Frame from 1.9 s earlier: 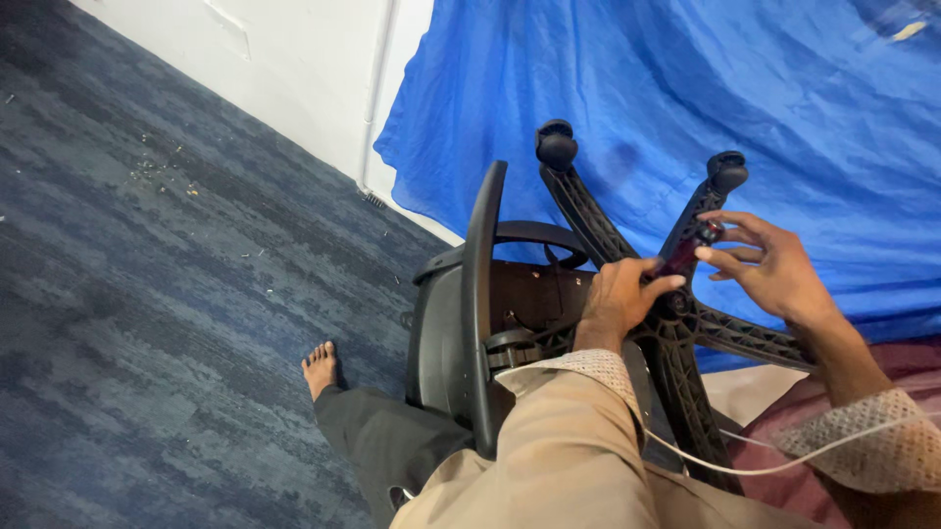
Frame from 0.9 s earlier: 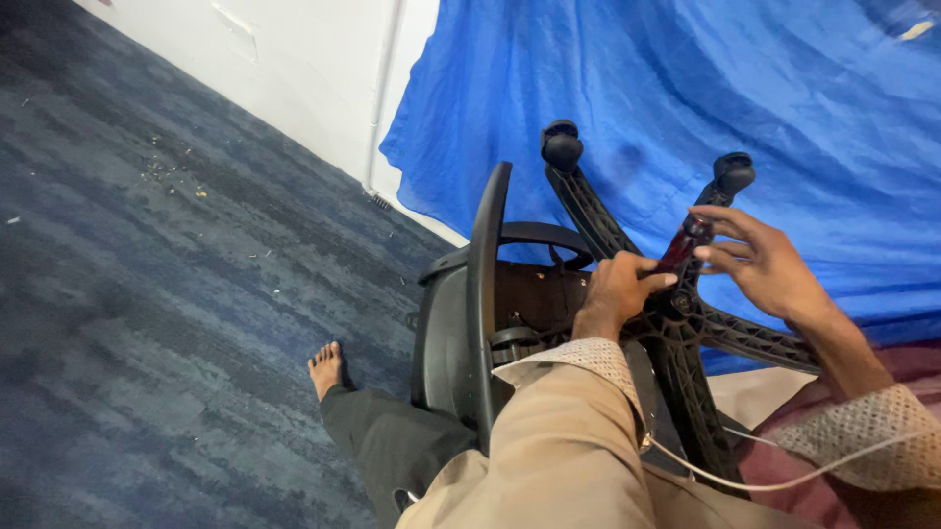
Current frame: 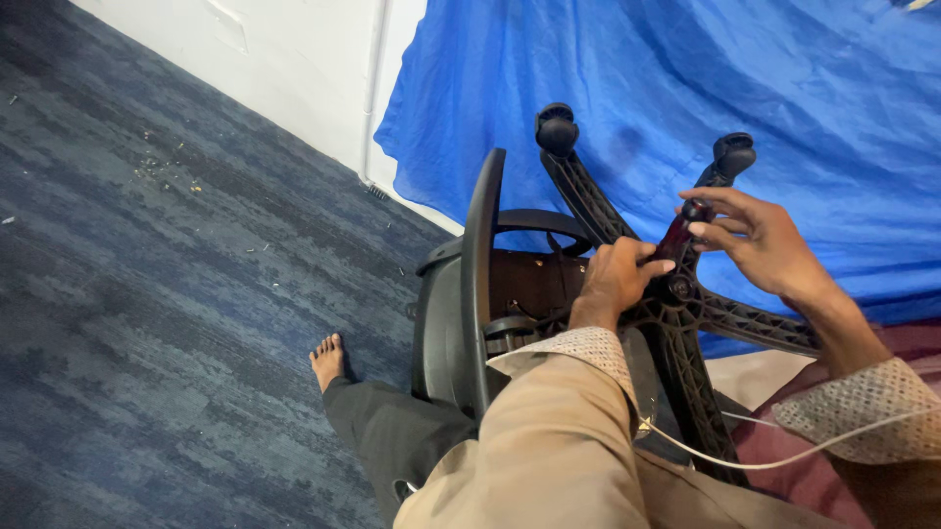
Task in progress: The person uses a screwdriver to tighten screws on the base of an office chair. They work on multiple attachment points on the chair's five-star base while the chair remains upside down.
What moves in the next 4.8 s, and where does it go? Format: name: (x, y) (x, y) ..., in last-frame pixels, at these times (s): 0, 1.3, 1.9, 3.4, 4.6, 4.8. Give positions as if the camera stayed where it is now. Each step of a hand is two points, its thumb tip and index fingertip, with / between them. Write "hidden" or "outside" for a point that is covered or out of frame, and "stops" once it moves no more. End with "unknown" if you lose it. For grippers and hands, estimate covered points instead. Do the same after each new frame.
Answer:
left hand: (676, 266)/(655, 246) (681, 274)/(652, 246) (682, 270)/(652, 243) (667, 251)/(644, 226) (669, 257)/(647, 226) (677, 263)/(649, 239)
right hand: (694, 230)/(686, 195) (671, 229)/(691, 207) (679, 227)/(703, 207) (682, 222)/(673, 187) (681, 226)/(670, 194) (672, 217)/(697, 200)

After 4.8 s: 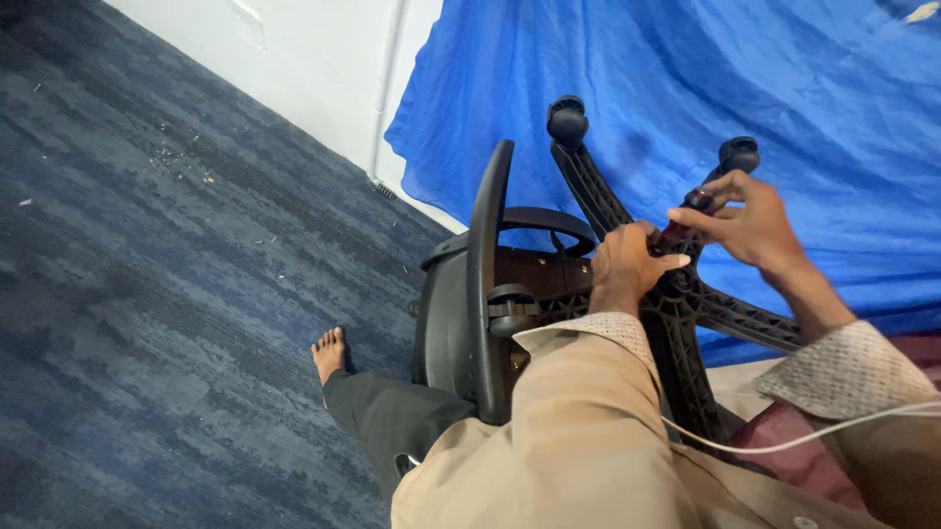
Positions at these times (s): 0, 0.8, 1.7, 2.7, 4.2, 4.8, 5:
left hand: (681, 262)/(654, 239) (678, 249)/(659, 234) (674, 255)/(643, 235) (663, 246)/(653, 236) (673, 254)/(645, 240) stops
right hand: (677, 215)/(702, 200) (672, 205)/(677, 193) (671, 219)/(678, 200) (680, 211)/(676, 190) (661, 216)/(690, 204) (667, 217)/(694, 200) (661, 216)/(694, 221)

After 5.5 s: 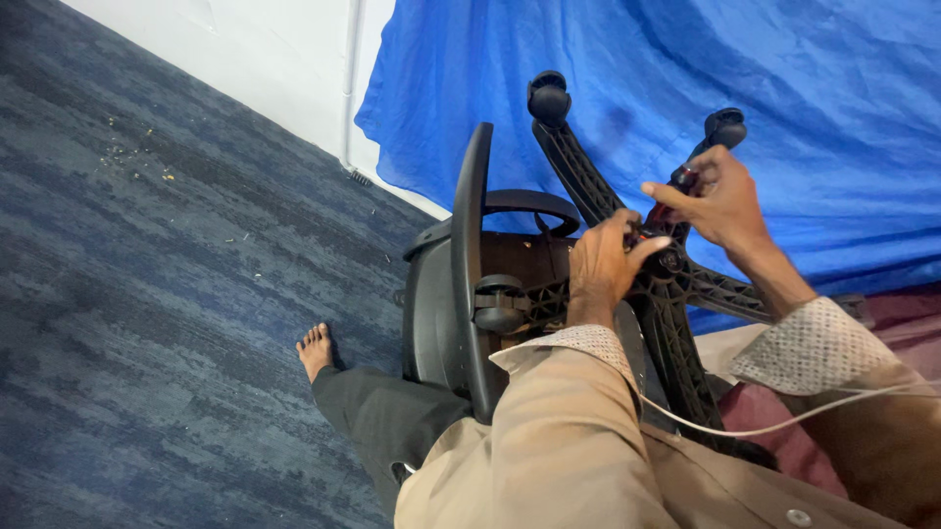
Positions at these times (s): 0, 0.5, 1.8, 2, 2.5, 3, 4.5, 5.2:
red and black screwdriver: (662, 212) (662, 211) (710, 233) (682, 231) (664, 216) (661, 216) (668, 226) (666, 226)
left hand: (661, 236)/(636, 217) (649, 233)/(633, 222) (649, 284)/(641, 255) (674, 265)/(651, 240) (679, 241)/(647, 225) (677, 246)/(641, 230) (673, 251)/(642, 231) (674, 251)/(648, 234)
right hand: (650, 185)/(685, 172) (660, 202)/(674, 176) (727, 218)/(758, 192) (687, 215)/(705, 187) (666, 203)/(676, 182) (656, 221)/(665, 195) (665, 203)/(667, 177) (682, 219)/(677, 183)

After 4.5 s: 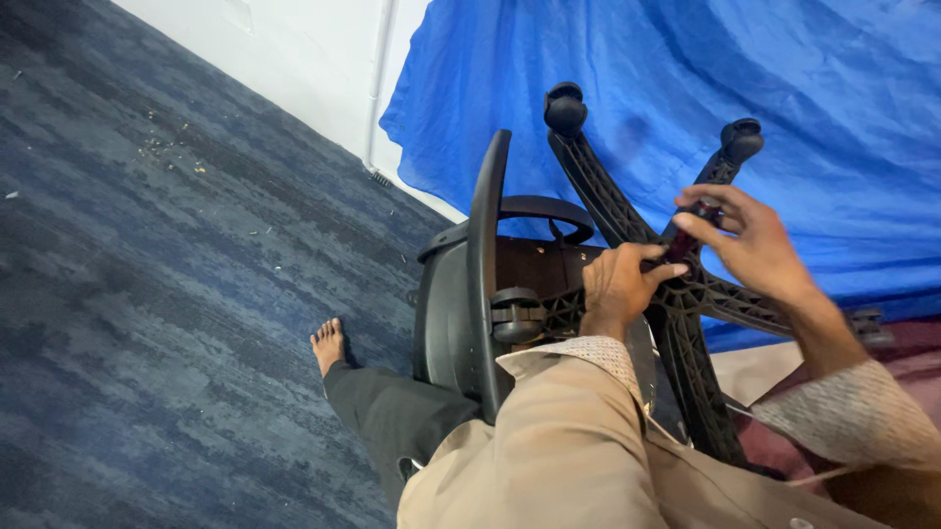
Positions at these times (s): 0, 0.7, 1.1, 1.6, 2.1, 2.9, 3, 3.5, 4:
red and black screwdriver: (682, 244) (680, 243) (685, 244) (682, 243) (686, 246) (702, 269) (709, 288) (701, 286) (679, 279)
left hand: (686, 268)/(656, 247) (687, 268)/(661, 251) (694, 266)/(667, 249) (693, 269)/(664, 251) (698, 270)/(669, 252) (672, 271)/(684, 287) (672, 276)/(676, 284) (676, 275)/(685, 279) (664, 259)/(664, 286)
right hand: (679, 220)/(683, 195) (695, 237)/(693, 201) (677, 219)/(694, 202) (671, 226)/(702, 206) (677, 227)/(703, 213) (699, 256)/(705, 258) (691, 273)/(695, 272) (691, 278)/(703, 300) (679, 298)/(673, 280)

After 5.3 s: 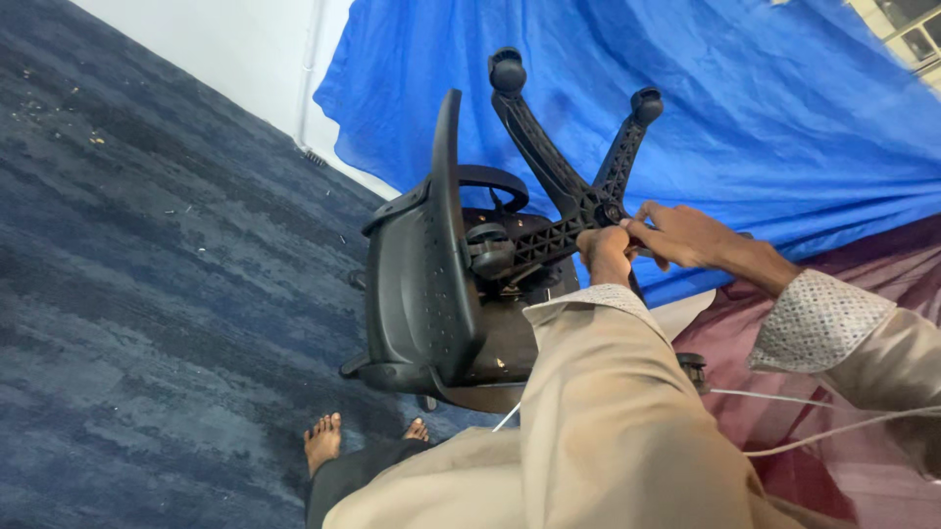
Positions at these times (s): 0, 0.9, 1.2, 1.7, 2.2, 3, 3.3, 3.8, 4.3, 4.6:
red and black screwdriver: (641, 235) (640, 219) (638, 203) (634, 211) (634, 222) (646, 228) (644, 229) (632, 213) (633, 221) (644, 218)
left hand: (625, 221)/(623, 228) (619, 212)/(615, 225) (610, 202)/(606, 207) (610, 199)/(608, 222) (615, 213)/(607, 227) (630, 212)/(626, 247) (614, 218)/(621, 225) (599, 203)/(602, 225) (610, 206)/(605, 233) (616, 212)/(618, 217)
right hand: (629, 224)/(644, 233) (647, 238)/(641, 217) (622, 196)/(643, 222) (645, 228)/(643, 211) (632, 228)/(635, 216) (649, 247)/(646, 232) (625, 220)/(659, 244) (626, 229)/(621, 216) (636, 244)/(626, 219) (634, 211)/(631, 234)

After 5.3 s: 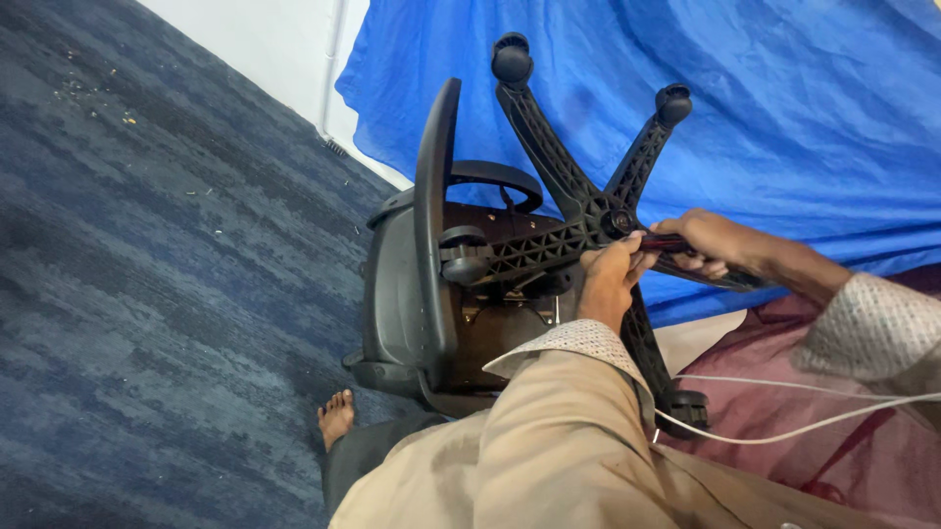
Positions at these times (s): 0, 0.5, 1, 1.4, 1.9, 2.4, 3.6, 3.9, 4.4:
right hand: (646, 235)/(643, 260) (654, 236)/(649, 259) (656, 241)/(659, 264) (667, 266)/(665, 243) (668, 244)/(681, 236) (665, 222)/(693, 259) (663, 238)/(679, 242) (661, 223)/(685, 261) (671, 246)/(673, 243)

